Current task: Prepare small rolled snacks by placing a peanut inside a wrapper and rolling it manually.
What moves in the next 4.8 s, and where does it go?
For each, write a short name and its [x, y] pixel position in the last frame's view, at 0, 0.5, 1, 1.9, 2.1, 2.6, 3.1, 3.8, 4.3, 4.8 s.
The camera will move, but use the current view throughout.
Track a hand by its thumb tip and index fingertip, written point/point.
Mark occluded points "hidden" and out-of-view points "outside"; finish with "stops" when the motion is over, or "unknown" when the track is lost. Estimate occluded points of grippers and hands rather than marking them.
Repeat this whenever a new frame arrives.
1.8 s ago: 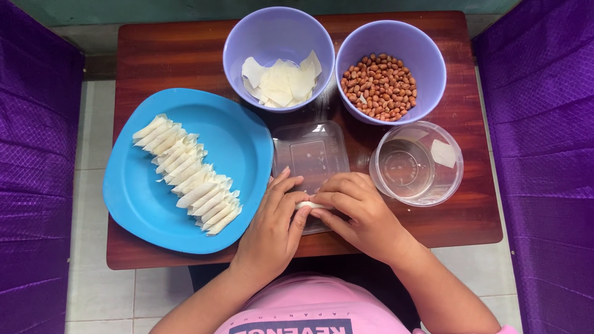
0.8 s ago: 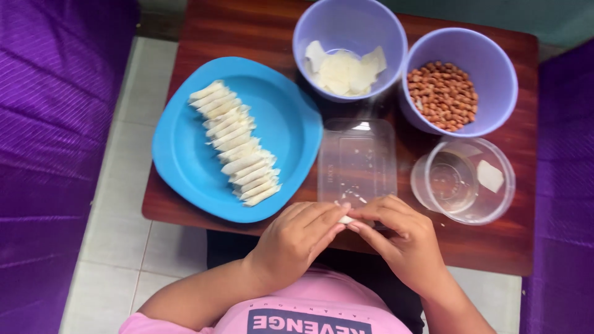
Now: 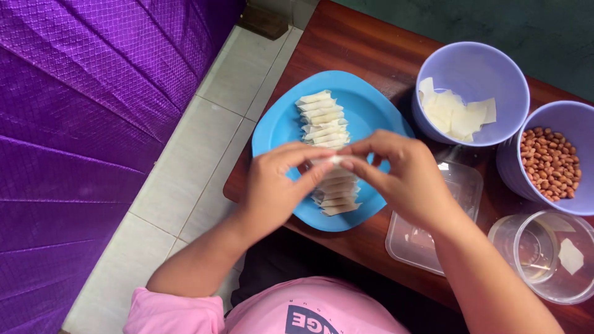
small white rolled snack: [335, 161] [321, 124] [326, 123] hidden hidden hidden hidden hidden hidden [331, 126]
white square pastry wrapper: hidden hidden hidden hidden hidden [445, 105] [454, 98] [441, 100] [445, 95] [445, 200]
left hand: [333, 164]/[335, 153] [315, 126]/[321, 121] [318, 132]/[318, 123] [417, 101]/[420, 108] [415, 98]/[418, 110] [439, 103]/[464, 84] [470, 98]/[476, 77] [454, 97]/[457, 98] [458, 90]/[483, 65] [451, 198]/[483, 158]
right hand: [341, 163]/[337, 157] [330, 123]/[326, 116] [336, 121]/[334, 111] [453, 107]/[443, 108] [452, 107]/[443, 112] [467, 113]/[468, 92] [483, 113]/[477, 75] [495, 118]/[482, 83] [491, 111]/[484, 85] [473, 209]/[481, 176]

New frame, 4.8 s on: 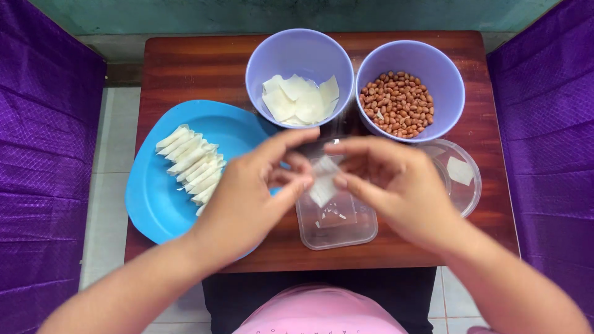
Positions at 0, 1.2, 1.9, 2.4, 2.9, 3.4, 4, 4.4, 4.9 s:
white square pastry wrapper: [323, 181] [328, 205] [324, 212] [326, 214] [326, 214] [326, 214] [326, 214] [325, 212] [321, 209]
left hand: [310, 183]/[317, 134] [325, 243]/[320, 203] [316, 246]/[321, 219] [346, 130]/[356, 138] [369, 94]/[369, 111] [364, 90]/[371, 105] [345, 256]/[352, 241] [320, 229]/[325, 209] [318, 224]/[327, 208]
right hand: [335, 184]/[328, 149] [340, 218]/[334, 205] [332, 237]/[328, 224] [429, 122]/[426, 111] [403, 111]/[405, 110] [400, 102]/[406, 99] [360, 262]/[360, 240] [332, 228]/[334, 220] [330, 226]/[327, 219]

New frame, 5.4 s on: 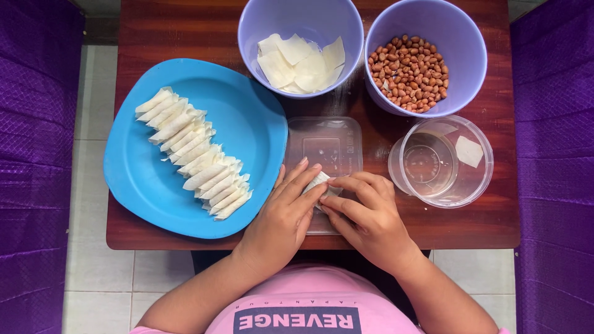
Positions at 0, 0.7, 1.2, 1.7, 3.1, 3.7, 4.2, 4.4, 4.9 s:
left hand: [313, 202]/[326, 185] [316, 204]/[325, 186] [317, 208]/[325, 188] [317, 206]/[325, 189] [315, 204]/[318, 197] [316, 203]/[318, 196] [316, 205]/[318, 186] [315, 205]/[320, 186] [316, 208]/[321, 200]

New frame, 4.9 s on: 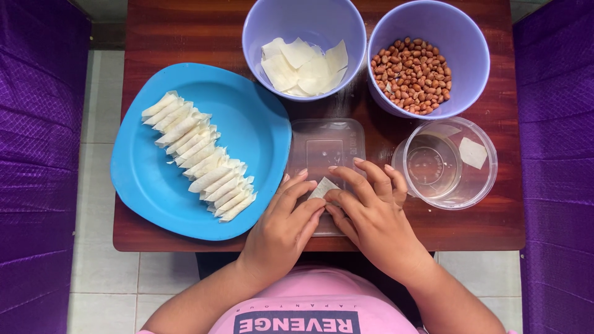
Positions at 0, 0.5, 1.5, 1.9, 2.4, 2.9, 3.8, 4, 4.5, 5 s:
right hand: [331, 205]/[329, 199] [332, 206]/[329, 198] [331, 203]/[329, 197] [334, 203]/[329, 196] [331, 199]/[328, 193] [331, 199]/[328, 191] [330, 201]/[328, 193] [331, 201]/[327, 192] [375, 213]/[379, 203] [406, 194]/[431, 204]

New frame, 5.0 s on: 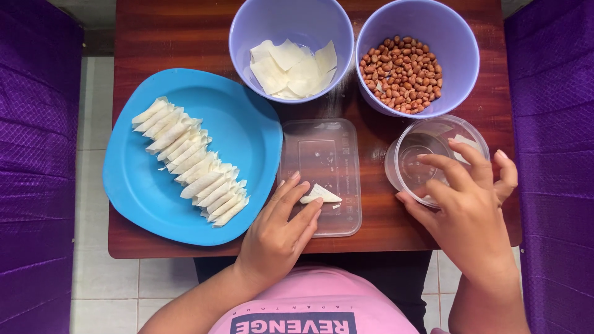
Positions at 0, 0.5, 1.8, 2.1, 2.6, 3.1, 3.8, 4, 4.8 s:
left hand: [313, 212]/[319, 201] [314, 210]/[318, 201] [314, 211]/[318, 201] [315, 212]/[319, 201] [313, 212]/[319, 201] [315, 209]/[315, 192] [315, 205]/[315, 194] [315, 205]/[316, 191] [317, 207]/[318, 188]
right hand: [400, 193]/[425, 202] [400, 189]/[429, 202] [338, 200]/[322, 187] [336, 201]/[319, 187] [342, 206]/[319, 188] [323, 202]/[325, 195] stops

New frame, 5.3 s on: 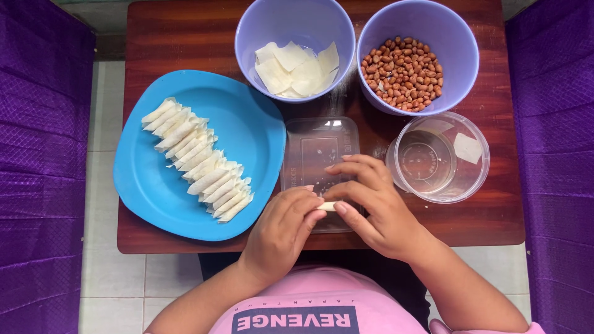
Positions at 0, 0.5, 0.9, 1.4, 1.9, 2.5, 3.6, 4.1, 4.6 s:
white square pastry wrapper: [328, 206] [310, 205] [316, 216] [221, 226] [172, 147] [178, 144] hidden hidden hidden
white square pastry wrapper: hidden hidden hidden hidden hidden hidden [297, 64] [295, 40] [302, 51]
white pastry wrapper piece: hidden hidden hidden hidden hidden hidden [289, 77] [275, 72] [283, 66]
left hand: [320, 213]/[321, 200] [316, 209]/[318, 198] [314, 227]/[315, 206] [225, 231]/[219, 220] [166, 150]/[164, 147] [174, 150]/[169, 147] [258, 62]/[268, 69] [264, 65]/[261, 62] [293, 88]/[281, 38]
right hand: [339, 205]/[326, 199] [330, 214]/[320, 198] [326, 222]/[320, 210] [229, 232]/[219, 221] [180, 144]/[176, 144] [183, 146]/[182, 134] [308, 65]/[304, 64] [321, 43]/[294, 22] [313, 46]/[287, 27]

